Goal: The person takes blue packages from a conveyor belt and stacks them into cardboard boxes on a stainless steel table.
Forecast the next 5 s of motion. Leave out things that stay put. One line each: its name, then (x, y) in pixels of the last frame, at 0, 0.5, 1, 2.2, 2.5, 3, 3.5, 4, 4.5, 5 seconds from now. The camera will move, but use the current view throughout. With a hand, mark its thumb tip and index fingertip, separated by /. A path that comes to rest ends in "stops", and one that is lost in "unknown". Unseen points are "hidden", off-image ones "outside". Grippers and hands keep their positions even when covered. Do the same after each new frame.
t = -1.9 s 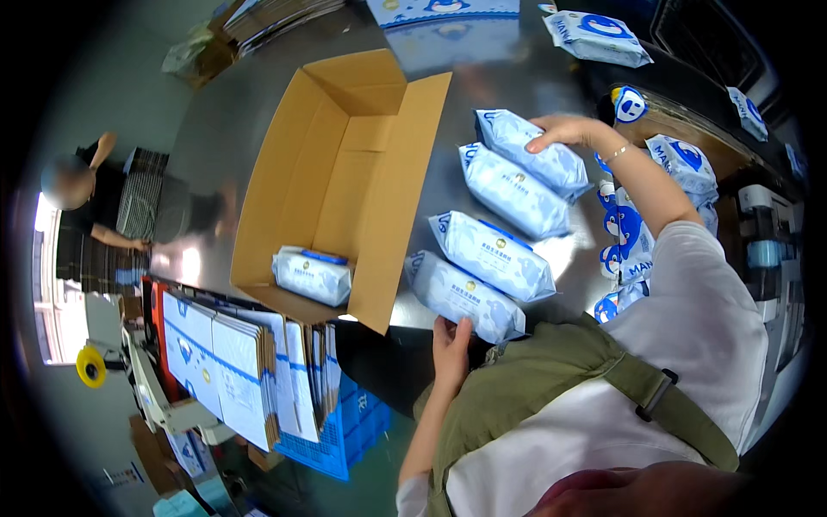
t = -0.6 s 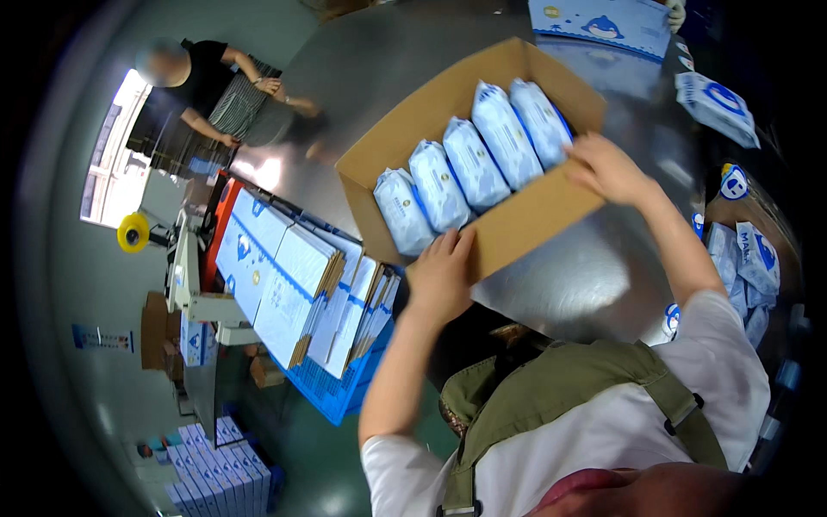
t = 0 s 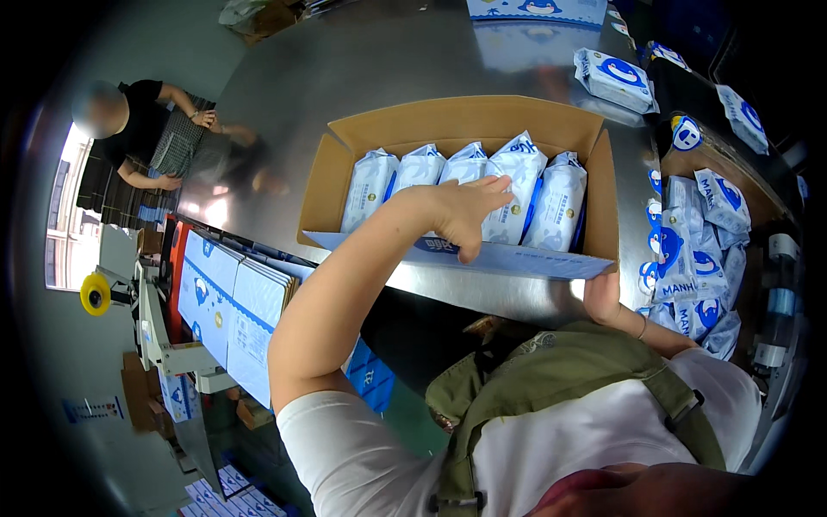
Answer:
blue printed cardboard box: (463, 191) (365, 197) (166, 212) (166, 212) (166, 212) (166, 212) (166, 212) hidden hidden hidden
blue printed cardboard box: (233, 310) (233, 310) (240, 313) (429, 191) (459, 193) (457, 198) (457, 108) (467, 157) (423, 159) (406, 136)
blue wipes pack: (368, 191) (335, 168) hidden hidden hidden hidden hidden hidden hidden hidden
blue wipes pack: (416, 174) (374, 167) hidden hidden hidden hidden hidden hidden hidden hidden
blue wipes pack: (463, 168) (417, 168) hidden hidden hidden hidden hidden hidden hidden hidden
blue wipes pack: (513, 185) (464, 167) hidden hidden hidden hidden hidden hidden hidden hidden
blue wipes pack: (558, 202) (510, 173) hidden hidden hidden hidden hidden hidden hidden hidden
blue wipes pack: hidden hidden hidden hidden hidden hidden hidden (733, 97) (733, 97) (612, 70)
left hand: (458, 257)/(509, 193) (340, 241)/(311, 197) (241, 366)/(239, 388) (342, 331)/(316, 326) (321, 329)/(304, 223) (350, 208)/(283, 193) (455, 236)/(425, 202) (455, 205)/(449, 174) (319, 189)/(309, 175) (314, 192)/(302, 179)
right hand: (607, 255)/(594, 227) (536, 232)/(537, 196) (408, 281)/(394, 264) (535, 88)/(569, 112) (532, 210)/(548, 197) (515, 231)/(485, 161) (605, 178)/(589, 132) (543, 191)/(524, 192) (479, 217)/(473, 172) (618, 87)/(608, 52)

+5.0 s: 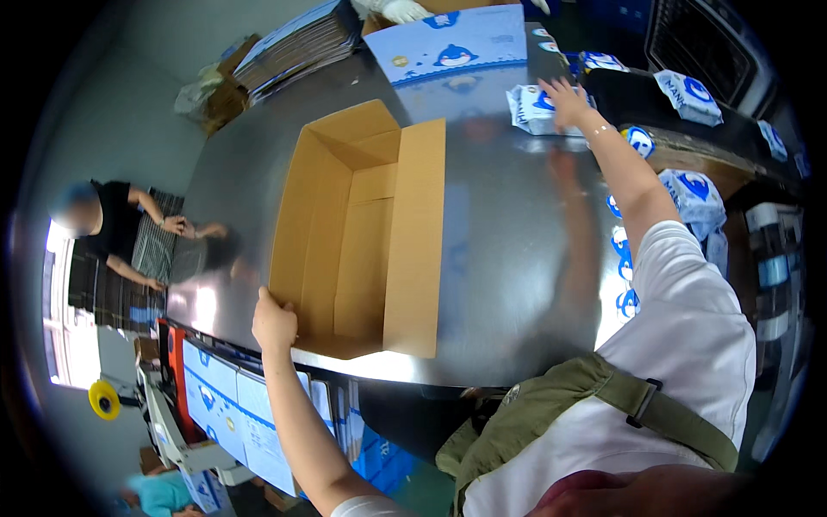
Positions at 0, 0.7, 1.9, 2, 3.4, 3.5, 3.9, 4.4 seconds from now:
blue printed cardboard box: (358, 233) (344, 246) (365, 245) (348, 244) (328, 243) stops
blue wipes pack: (543, 109) (360, 226) (323, 335) stops
blue wipes pack: hidden (522, 134) (522, 134) (522, 134) (476, 333) stops
blue wipes pack: hidden hidden (545, 121) (545, 121) (485, 283) (479, 287) stops
blue wipes pack: hidden hidden hidden hidden hidden (719, 118) (719, 118) (555, 74)
left hand: (285, 306)/(271, 295) (284, 292)/(269, 291) (272, 302)/(271, 297) (264, 302)/(262, 301) (483, 365)/(469, 362) (466, 354)/(456, 349) (524, 295)/(507, 266) (529, 296)/(509, 271)
right hand: (556, 115)/(537, 82) (436, 143)/(407, 138) (364, 321)/(316, 291) (417, 226)/(372, 199) (470, 273)/(461, 255) (477, 255)/(466, 252) (624, 128)/(617, 87) (572, 98)/(545, 61)

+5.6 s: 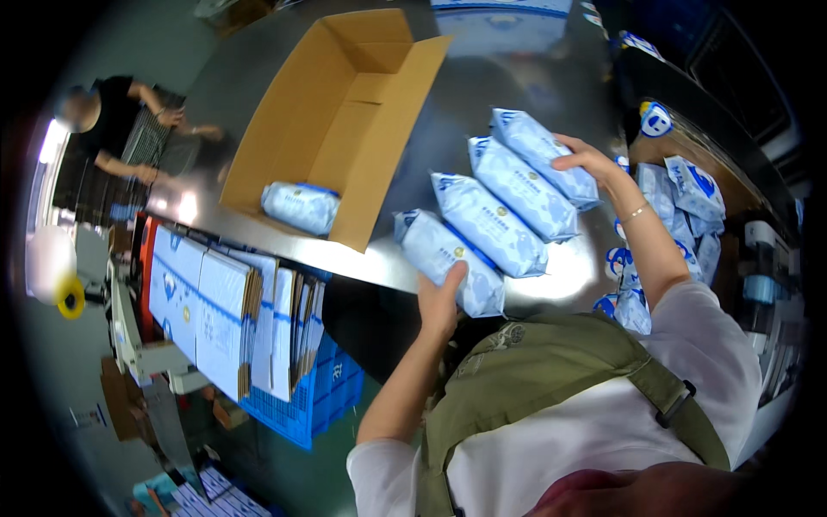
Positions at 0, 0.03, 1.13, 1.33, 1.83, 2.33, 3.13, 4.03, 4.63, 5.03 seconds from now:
blue printed cardboard box: (333, 129) (333, 129) (360, 152) (393, 189) (237, 164) (136, 176) stops
blue printed cardboard box: (203, 308) (203, 308) (203, 308) (203, 308) (207, 301) (158, 277) (420, 177) (454, 135) (431, 169) (379, 156)
blue wipes pack: (301, 207) (301, 207) (298, 201) (316, 165) (212, 146) hidden hidden hidden hidden hidden
blue wipes pack: (450, 264) (450, 262) (337, 179) (365, 158) (233, 141) hidden hidden hidden hidden hidden
blue wipes pack: (490, 225) (493, 224) (389, 155) (428, 152) (274, 128) hidden hidden hidden hidden hidden
blue wipes pack: (523, 190) (527, 190) (403, 128) (456, 151) (278, 128) hidden hidden hidden hidden hidden
blue wipes pack: (545, 158) (549, 160) (416, 104) (483, 156) (271, 131) hidden hidden hidden hidden hidden
left hand: (460, 261)/(448, 252) (463, 263)/(449, 252) (351, 261)/(349, 232) (333, 206)/(315, 183) (228, 357)/(222, 382) (186, 367)/(189, 366) (284, 310)/(264, 228) (471, 254)/(441, 219) (359, 205)/(341, 175) (277, 208)/(264, 213)
right hand: (554, 166)/(536, 141) (560, 166)/(540, 140) (539, 158)/(526, 134) (607, 206)/(596, 181) (351, 178)/(352, 150) (365, 185)/(353, 182) (507, 203)/(529, 189) (598, 192)/(586, 116) (478, 206)/(454, 195) (456, 222)/(433, 177)

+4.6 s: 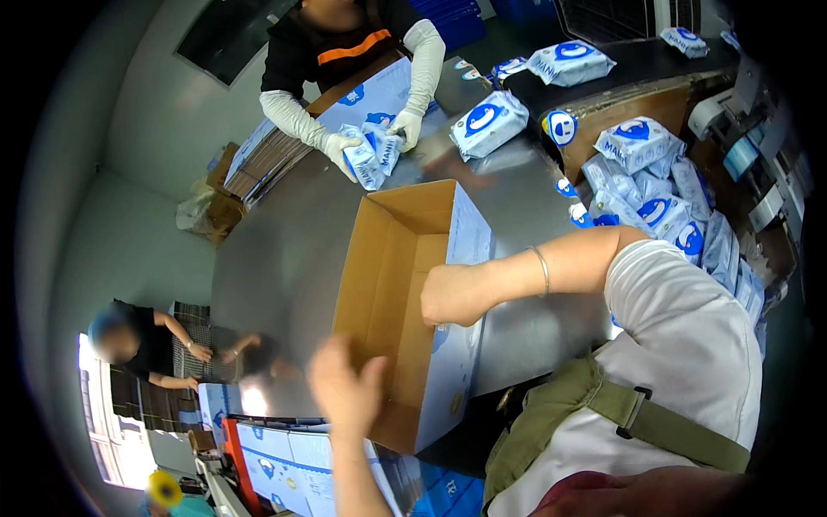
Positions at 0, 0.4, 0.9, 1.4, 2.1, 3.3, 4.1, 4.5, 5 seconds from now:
blue printed cardboard box: (413, 310) (380, 314) (365, 321) (362, 323) (363, 325) (374, 322) (348, 319) stops
blue wipes pack: (684, 43) (684, 43) (684, 43) (684, 43) (481, 129) (354, 390) stops
blue wipes pack: hidden hidden (468, 142) (468, 142) (468, 142) (468, 142) (468, 142) (468, 142) (491, 345)
blue wipes pack: hidden hidden hidden hidden (686, 35) (686, 35) (503, 86) (453, 132) (484, 312)
left hand: (375, 365)/(352, 350) (327, 387)/(319, 394) (321, 397)/(313, 404) (317, 397)/(310, 401) (321, 396)/(314, 400) (313, 375)/(309, 384) (481, 349)/(451, 339) (479, 348)/(451, 339) (521, 372)/(484, 357)
right hand: (458, 318)/(438, 320) (462, 331)/(423, 311) (432, 492)/(419, 490) (476, 488)/(441, 501) (498, 139)/(471, 117) (445, 360)/(419, 343) (531, 87)/(493, 60) (485, 132)/(454, 114) (520, 328)/(478, 319)

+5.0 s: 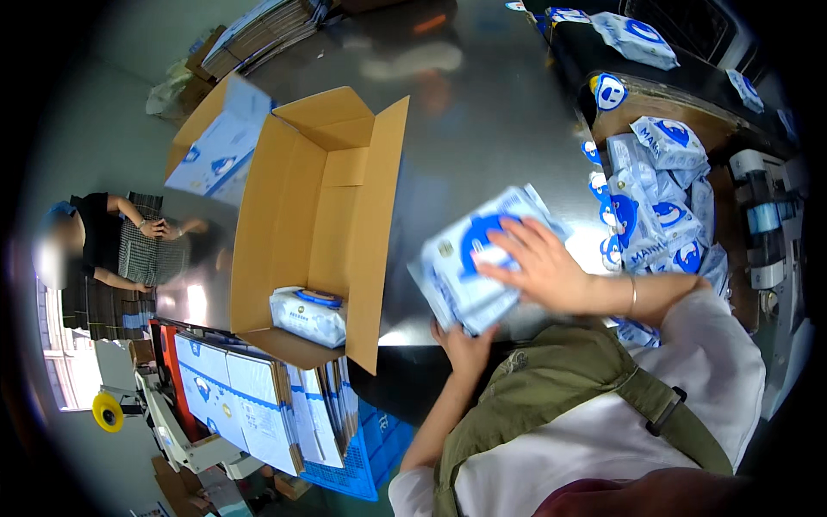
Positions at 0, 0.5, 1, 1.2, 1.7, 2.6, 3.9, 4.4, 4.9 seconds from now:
blue printed cardboard box: (317, 226) (317, 226) (317, 226) (317, 226) (317, 226) (317, 226) (316, 244) (377, 263) (152, 265)
blue printed cardboard box: (233, 398) (233, 398) (233, 398) (233, 398) (233, 398) (233, 398) (233, 398) (233, 398) (236, 379)
blue wipes pack: (308, 317) (308, 317) (308, 317) (308, 317) (308, 317) (308, 317) (293, 311) (310, 254) (165, 275)
blue wipes pack: (488, 295) (458, 273) (465, 294) (465, 294) (465, 294) (465, 294) (311, 273) (351, 235) (174, 265)
blue wipes pack: (481, 252) (465, 227) (470, 235) (467, 235) (462, 238) (486, 259) (331, 232) (394, 214) (185, 256)
blue wipes pack: (633, 39) (633, 39) (633, 39) (633, 39) (633, 39) (529, 171) (347, 194) (439, 199) (196, 246)
blue wipes pack: (744, 89) (744, 89) (744, 89) (744, 89) outside (559, 124) (313, 207) (402, 264) hidden
left hand: (495, 325)/(459, 298) (473, 290)/(419, 249) (485, 302)/(451, 243) (507, 238)/(474, 200) (506, 234)/(477, 208) (444, 323)/(417, 311) (391, 326)/(356, 291) (319, 317)/(285, 294) (265, 431)/(268, 453)
right hand: (516, 282)/(480, 260) (471, 250)/(437, 196) (494, 195)/(471, 152) (584, 73)/(572, 33) (543, 44)/(516, 12) (539, 154)/(515, 115) (435, 178)/(420, 156) (561, 214)/(545, 205) (366, 284)/(346, 267)

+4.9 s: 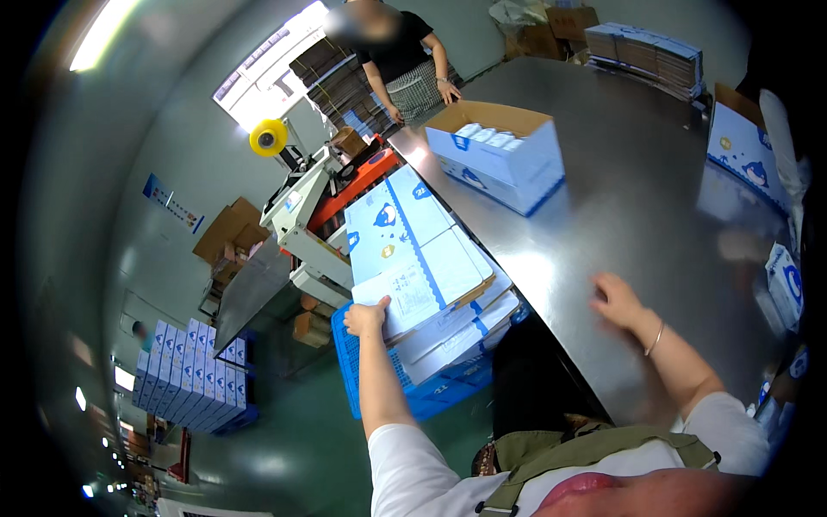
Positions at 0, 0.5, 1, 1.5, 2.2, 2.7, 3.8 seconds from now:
blue printed cardboard box: (413, 248) (595, 244) (664, 272) (648, 283) (703, 274) (677, 302) (604, 245)
left hand: (383, 301)/(359, 313) (601, 424)/(612, 415) (545, 264)/(541, 198) (563, 249)/(536, 207) (645, 320)/(650, 293) (576, 272)/(567, 266) (513, 261)/(514, 251)
right hand: (592, 310)/(591, 284) (699, 261)/(686, 261) (698, 317)/(711, 318) (711, 283)/(710, 244) (653, 390)/(656, 377) (684, 375)/(681, 356) unknown

